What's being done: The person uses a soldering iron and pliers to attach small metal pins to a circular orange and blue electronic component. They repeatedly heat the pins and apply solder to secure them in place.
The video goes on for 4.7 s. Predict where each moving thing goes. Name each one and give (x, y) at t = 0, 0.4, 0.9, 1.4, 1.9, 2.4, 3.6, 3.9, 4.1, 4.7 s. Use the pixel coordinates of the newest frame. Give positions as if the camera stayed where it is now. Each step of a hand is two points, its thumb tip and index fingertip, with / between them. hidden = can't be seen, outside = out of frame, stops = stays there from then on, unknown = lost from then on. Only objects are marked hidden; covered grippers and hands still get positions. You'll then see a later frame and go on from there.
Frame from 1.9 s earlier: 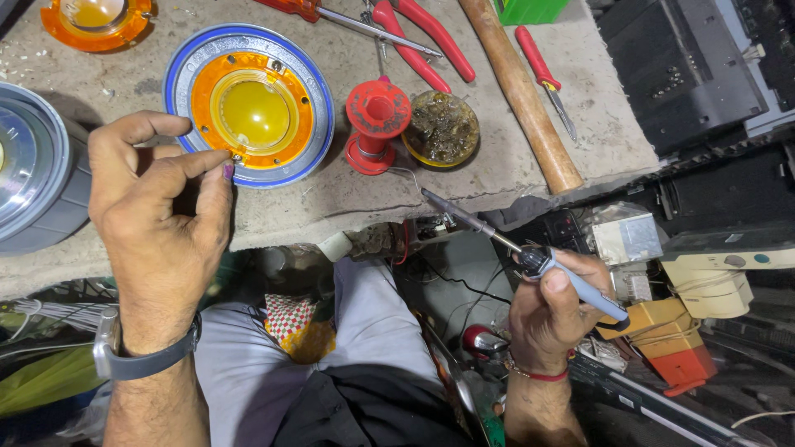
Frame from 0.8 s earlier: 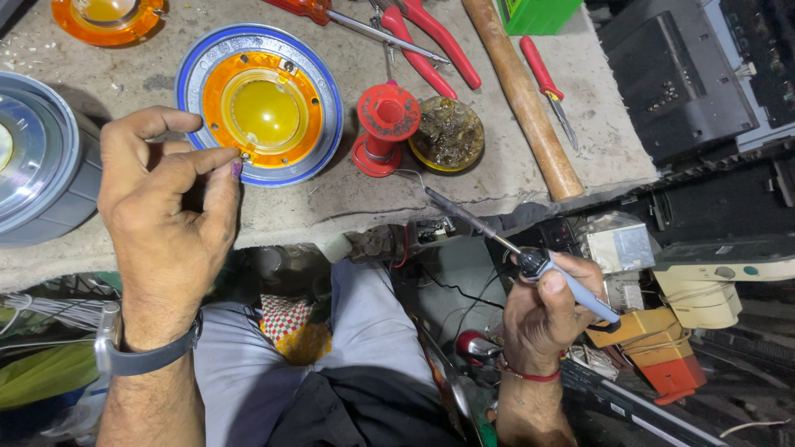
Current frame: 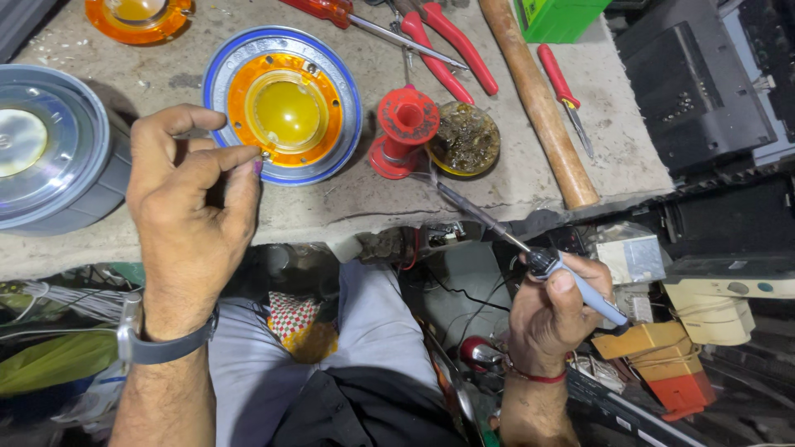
blue-grey soldering iron: (540, 261) (550, 233) (564, 256) (442, 215) (418, 200) (361, 229) hidden hidden (672, 315) (592, 251)
left hand: (254, 164)/(251, 151) (257, 163)/(249, 146) (258, 166)/(251, 146) (259, 163)/(252, 148) (262, 162)/(252, 150) (264, 162)/(252, 149) (268, 160)/(254, 138) (269, 163)/(257, 143) (250, 173)/(244, 154) (239, 178)/(241, 166)
right hand: (567, 282)/(563, 265) (551, 236)/(532, 226) (589, 275)/(578, 259) (445, 227)/(470, 207) (411, 204)/(436, 190) (342, 242)/(378, 215) unknown

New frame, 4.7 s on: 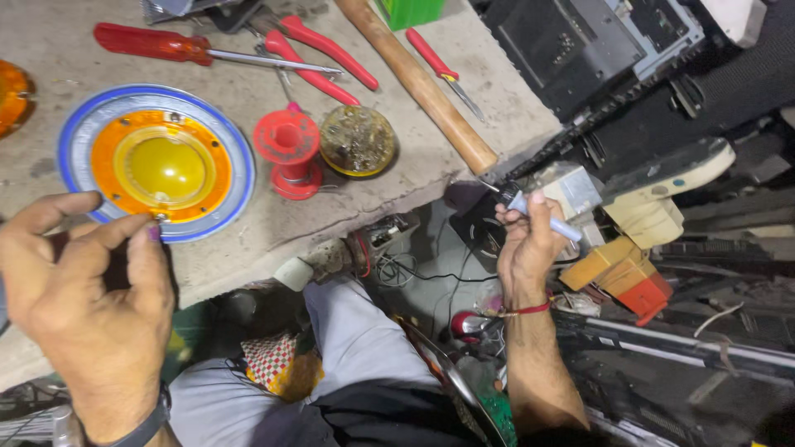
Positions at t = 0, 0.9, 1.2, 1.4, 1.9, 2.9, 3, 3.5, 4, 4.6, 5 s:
blue-grey soldering iron: (522, 204) (482, 200) stops
slim red-handled cutting tool: (445, 73) (445, 63) outside (485, 126) (253, 227) (234, 208) (234, 204) (244, 211) (254, 219) (249, 222) (245, 220)
left hand: (140, 249)/(137, 236) (145, 230)/(131, 211) (147, 230)/(134, 210) (146, 230)/(135, 212) (142, 230)/(127, 214) (147, 229)/(125, 209) (146, 230)/(125, 209) (150, 230)/(121, 212) (152, 230)/(125, 214) (149, 230)/(123, 214) (148, 231)/(119, 214)
right hand: (541, 199)/(534, 204) (444, 68)/(448, 30) (475, 28)/outside (473, 146)/(487, 118) (228, 235)/(224, 207) (198, 220)/(201, 207) (196, 218)/(202, 206) (208, 214)/(210, 208) (224, 218)/(223, 211) (218, 219)/(219, 210) (218, 222)/(222, 211)

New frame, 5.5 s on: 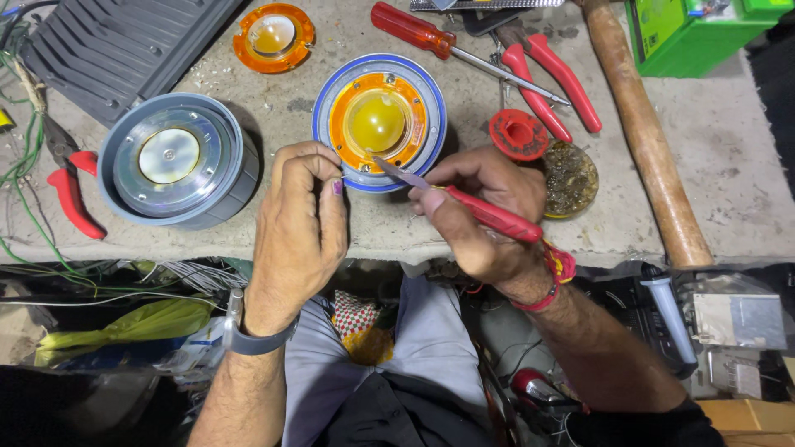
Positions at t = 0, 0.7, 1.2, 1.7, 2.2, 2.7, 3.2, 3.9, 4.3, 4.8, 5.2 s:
slim red-handled cutting tool: (453, 196) (412, 238) (410, 253) (434, 228) (441, 212) (426, 222) (617, 226) (594, 148) stops
round blue cover with orange diaphragm: (379, 123) (402, 138) (402, 138) (403, 138) (393, 141) (390, 143) (395, 143) (382, 147) (382, 147) (420, 201) (354, 149)
left hand: (335, 184)/(329, 172) (250, 269)/(242, 267) (246, 289)/(229, 271) (347, 166)/(343, 138) (344, 171)/(343, 143) (341, 171)/(343, 144) (347, 177)/(339, 149) (332, 175)/(328, 152) (333, 176)/(327, 152) (335, 229)/(357, 203) (257, 242)/(255, 200)
right hand: (432, 194)/(438, 179) (371, 258)/(396, 222) (394, 244)/(399, 216) (416, 230)/(417, 207) (419, 221)/(417, 202) (403, 231)/(398, 209) (577, 202)/(613, 187) (510, 200)/(517, 183) (497, 215)/(505, 204) (453, 305)/(463, 155) (387, 242)/(338, 59)

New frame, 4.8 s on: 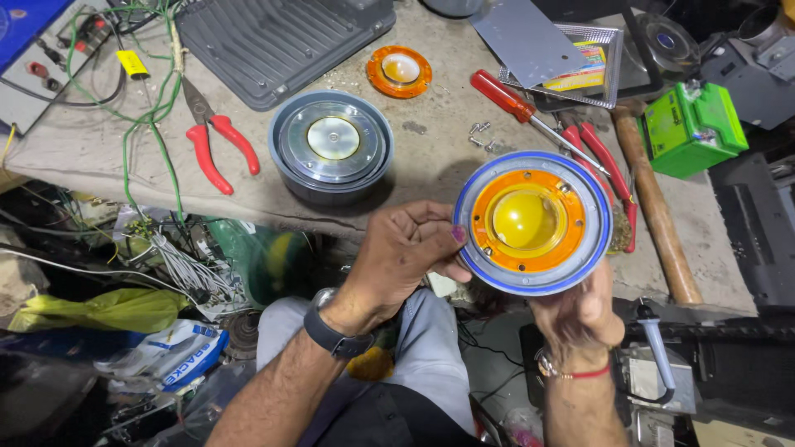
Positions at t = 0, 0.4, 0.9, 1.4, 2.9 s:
round blue cover with orange diaphragm: (532, 223) (524, 173) (520, 117) (549, 83) (519, 93)
round grey speaker magnet housing: (332, 145) (332, 145) (332, 143) (424, 172) (425, 171)
left hand: (456, 233)/(466, 218) (420, 226)/(418, 194) (365, 197)/(239, 63) (448, 230)/(358, 105) (434, 237)/(361, 124)
right hand: (579, 297)/(568, 197) (595, 232)/(519, 111) (623, 135)/(499, 74) (657, 90)/(527, 46) (622, 75)/(515, 44)

